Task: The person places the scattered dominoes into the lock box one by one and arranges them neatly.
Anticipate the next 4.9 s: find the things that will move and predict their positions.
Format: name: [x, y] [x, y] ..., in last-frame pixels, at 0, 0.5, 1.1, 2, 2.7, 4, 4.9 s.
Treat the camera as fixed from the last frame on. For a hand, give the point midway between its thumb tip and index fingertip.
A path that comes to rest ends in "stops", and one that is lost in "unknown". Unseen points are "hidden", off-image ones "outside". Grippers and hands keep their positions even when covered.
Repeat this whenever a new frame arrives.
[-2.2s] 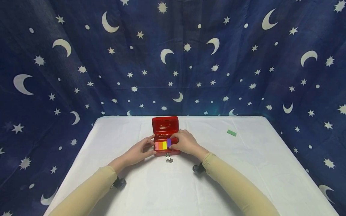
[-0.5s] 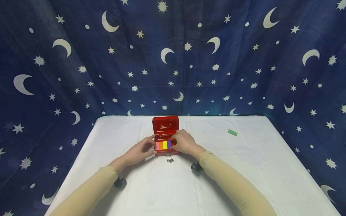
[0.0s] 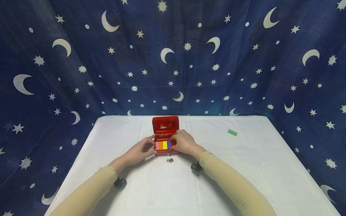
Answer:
right hand: [172, 146] [172, 146] [171, 146] [179, 137] [201, 133] [236, 136] [238, 136]

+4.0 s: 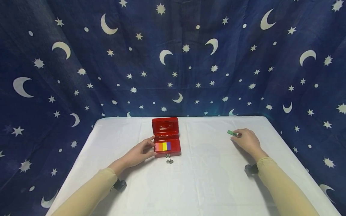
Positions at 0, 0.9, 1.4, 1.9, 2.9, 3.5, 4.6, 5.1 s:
green domino: [231, 133] [231, 133] [229, 133] [229, 133] [228, 133] [228, 133] [227, 132] [218, 131]
right hand: [235, 136] [237, 136] [234, 138] [233, 134] [232, 134] [232, 134] [231, 133] [221, 132]

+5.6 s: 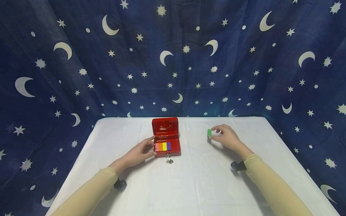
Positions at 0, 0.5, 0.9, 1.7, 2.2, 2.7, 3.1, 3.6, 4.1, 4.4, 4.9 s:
green domino: [209, 133] [203, 136] [198, 138] [188, 139] [180, 139] [176, 140] [174, 141] [173, 142] [173, 144] stops
right hand: [213, 134] [205, 137] [201, 138] [190, 140] [183, 140] [178, 141] [176, 142] [175, 144] stops

